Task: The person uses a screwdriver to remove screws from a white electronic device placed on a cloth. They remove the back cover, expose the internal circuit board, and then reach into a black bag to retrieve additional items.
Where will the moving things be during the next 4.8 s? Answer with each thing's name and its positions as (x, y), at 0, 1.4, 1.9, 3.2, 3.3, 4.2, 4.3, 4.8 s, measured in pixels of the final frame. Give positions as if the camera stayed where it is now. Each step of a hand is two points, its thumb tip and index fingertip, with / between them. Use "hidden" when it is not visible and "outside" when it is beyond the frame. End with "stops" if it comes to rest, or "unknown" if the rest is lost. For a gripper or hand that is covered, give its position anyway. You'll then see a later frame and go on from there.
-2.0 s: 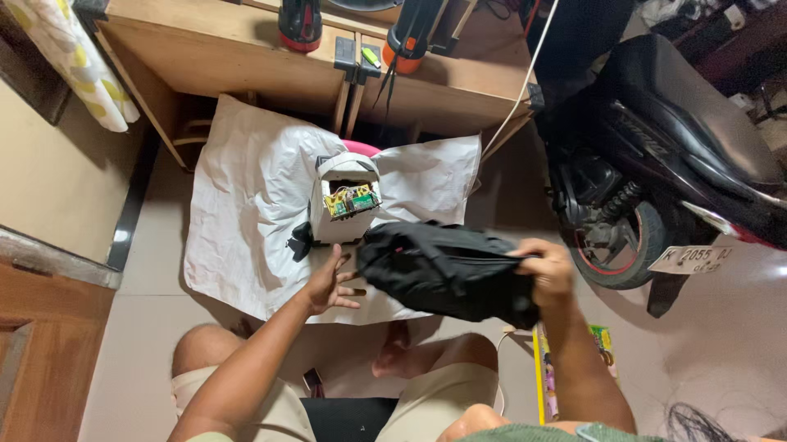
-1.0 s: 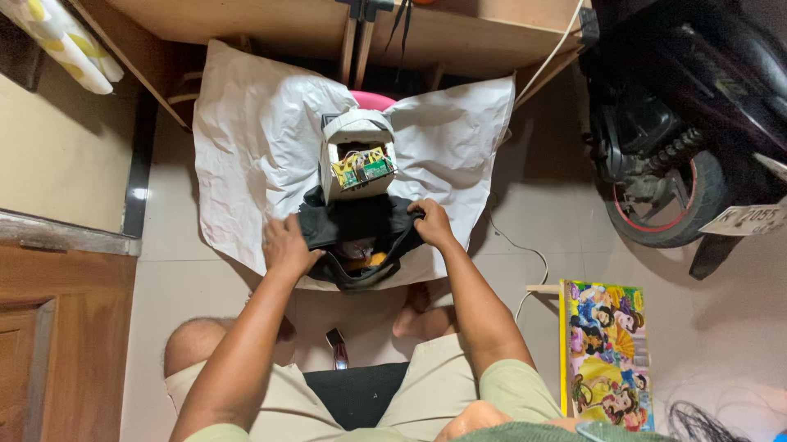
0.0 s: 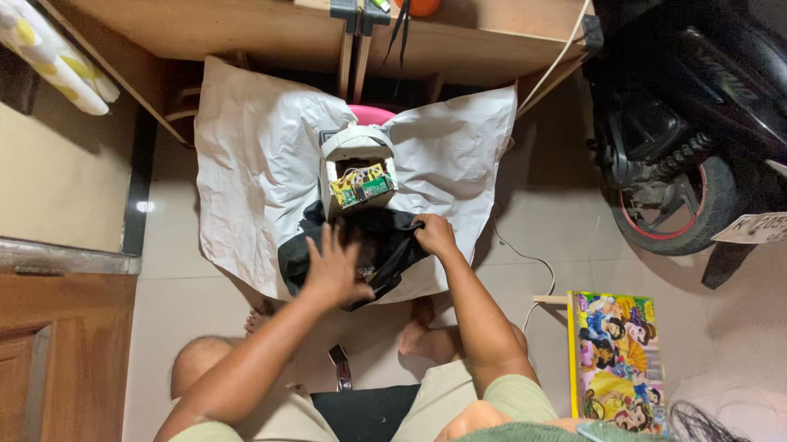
black fabric bag: (359, 254) (368, 269) (366, 270) (367, 263) (367, 263) (364, 262) stops
white electronic device with exposed circuit board: (357, 171) (357, 171) (357, 171) (357, 171) (357, 171) (360, 178) (366, 168) (504, 177)
left hand: (369, 296)/(350, 240) (338, 239)/(339, 243) (334, 234)/(335, 237) (359, 261)/(357, 260) (360, 260)/(359, 260) (361, 257)/(358, 257) stops
right hand: (420, 232)/(414, 222) (414, 239)/(433, 240) (392, 305)/(394, 319) (413, 226)/(424, 242) (418, 178)/(431, 182) (377, 151)/(374, 131) (391, 140)/(392, 122) (569, 138)/(573, 121)

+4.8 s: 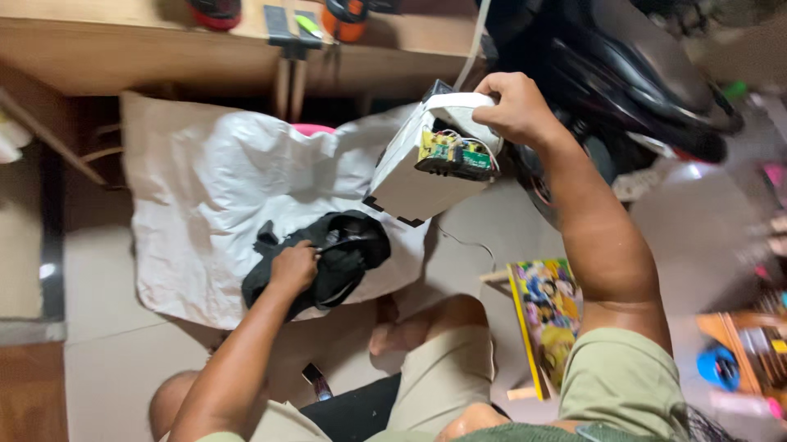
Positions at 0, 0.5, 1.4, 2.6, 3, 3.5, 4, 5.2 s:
black fabric bag: (318, 263) (321, 263) (317, 236) (306, 232) (304, 222) (304, 224) (297, 228) (298, 235)
white electronic device with exposed circuit board: (437, 153) (478, 240) (449, 270) (447, 260) stops
clear plastic bag of parts: (297, 200) (297, 200) (297, 200) (297, 200) (297, 200) (297, 200) (310, 219) (333, 223)
left hand: (317, 256)/(314, 256) (316, 256)/(312, 257) (308, 228)/(306, 225) (273, 208)/(285, 188) (262, 183)/(276, 168) (261, 177)/(271, 163) (297, 235)/(298, 214) (313, 248)/(321, 214)
right hand: (479, 115)/(479, 103) (498, 221)/(502, 210) (465, 264)/(469, 258) (342, 255)/(332, 251) (352, 247)/(338, 239) (346, 277)/(335, 280) (334, 256)/(329, 239) (343, 233)/(348, 204)

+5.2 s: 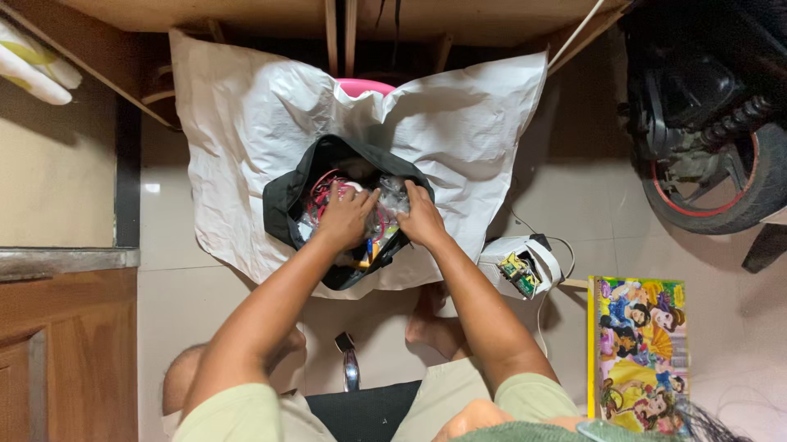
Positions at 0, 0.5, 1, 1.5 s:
clear plastic bag of parts: (389, 200) (384, 205) (375, 227) (381, 219)
bundle of red wires: (327, 195) (327, 218) (326, 190) (319, 197)
left hand: (363, 228)/(376, 190) (296, 230)/(311, 212) (358, 237)/(360, 195) (360, 225)/(385, 202)
right hand: (399, 213)/(410, 180) (393, 218)/(403, 181) (385, 234)/(381, 219) (407, 205)/(414, 191)

